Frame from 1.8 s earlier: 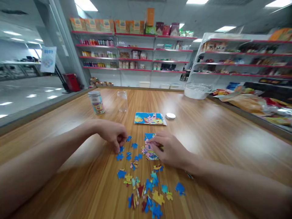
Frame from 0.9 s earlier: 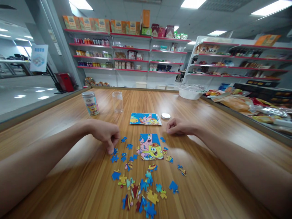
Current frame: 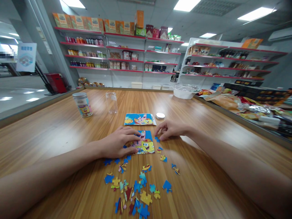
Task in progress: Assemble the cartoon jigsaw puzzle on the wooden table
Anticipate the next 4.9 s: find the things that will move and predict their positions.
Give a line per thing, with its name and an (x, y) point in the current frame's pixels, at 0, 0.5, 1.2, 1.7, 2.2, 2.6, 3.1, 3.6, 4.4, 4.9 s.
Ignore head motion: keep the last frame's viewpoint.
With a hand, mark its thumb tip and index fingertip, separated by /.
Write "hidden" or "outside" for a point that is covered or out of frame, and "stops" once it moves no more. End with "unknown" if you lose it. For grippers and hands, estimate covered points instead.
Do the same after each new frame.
left hand: (138, 151)/(143, 142) (138, 146)/(140, 134) (135, 144)/(142, 142) (135, 144)/(142, 143) (136, 146)/(142, 143) (136, 147)/(143, 142) (136, 146)/(143, 143) (135, 142)/(143, 142) (124, 159)/(128, 150) (129, 162)/(129, 156)
right hand: (160, 141)/(156, 137) (160, 141)/(156, 137) (163, 156)/(166, 151) (163, 167)/(162, 162) (149, 173)/(144, 169) (146, 183)/(140, 177) (149, 178)/(132, 186) (146, 181)/(126, 187) (151, 142)/(143, 142) (151, 142)/(143, 142)

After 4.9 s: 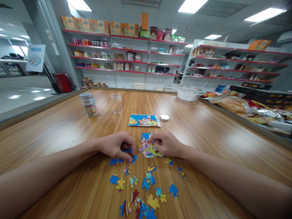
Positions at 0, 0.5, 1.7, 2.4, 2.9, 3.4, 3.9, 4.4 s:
small blue jigsaw piece: (130, 150) (130, 150) (136, 138) (138, 135) (138, 135) (134, 134) (130, 134) hidden
blue jigsaw piece: (125, 150) (125, 150) (125, 150) (125, 150) (132, 138) (134, 140) stops
left hand: (133, 164)/(133, 157) (129, 148)/(129, 147) (137, 139)/(135, 137) (129, 132)/(138, 135) (132, 139)/(133, 139) (130, 139)/(138, 142) (130, 132)/(133, 132) (134, 135)/(139, 137)

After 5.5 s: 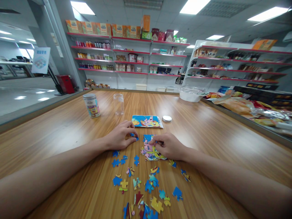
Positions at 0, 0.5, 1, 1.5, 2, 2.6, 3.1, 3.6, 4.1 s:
blue jigsaw piece with pale stripe: (116, 153) (116, 153) (117, 148) (138, 137) (139, 137) (138, 135) (139, 135) (142, 136) (142, 137)
left hand: (136, 138)/(138, 138) (132, 145)/(131, 144) (114, 153)/(117, 146) (138, 136)/(137, 136) (140, 136)/(142, 136) (140, 136)/(141, 137) (140, 136)/(143, 132) (143, 137)/(143, 140) (142, 138)/(144, 139)

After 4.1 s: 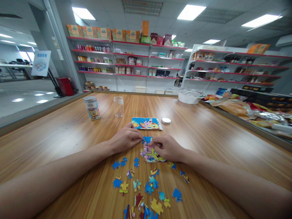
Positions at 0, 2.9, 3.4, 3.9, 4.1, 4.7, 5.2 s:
small blue jigsaw piece: (132, 137) (132, 137) (132, 137) (132, 137) (132, 137) (133, 137) (138, 139)

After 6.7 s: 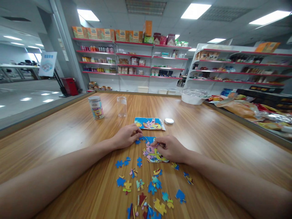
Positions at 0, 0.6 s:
left hand: (141, 135)/(142, 136) (136, 136)/(142, 142)

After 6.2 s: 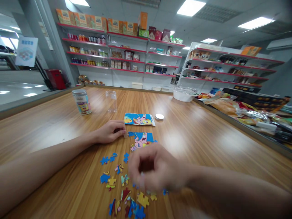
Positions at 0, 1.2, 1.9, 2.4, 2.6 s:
small blue jigsaw piece: hidden hidden (134, 130) (127, 128) (127, 128)
left hand: (126, 131)/(125, 137) (138, 134)/(136, 141) (131, 129)/(129, 134) (124, 128)/(124, 127) (126, 130)/(127, 129)
right hand: (133, 172)/(137, 169) (138, 136)/(139, 139) (140, 133)/(141, 137) (142, 135)/(141, 138) (142, 138)/(137, 137)

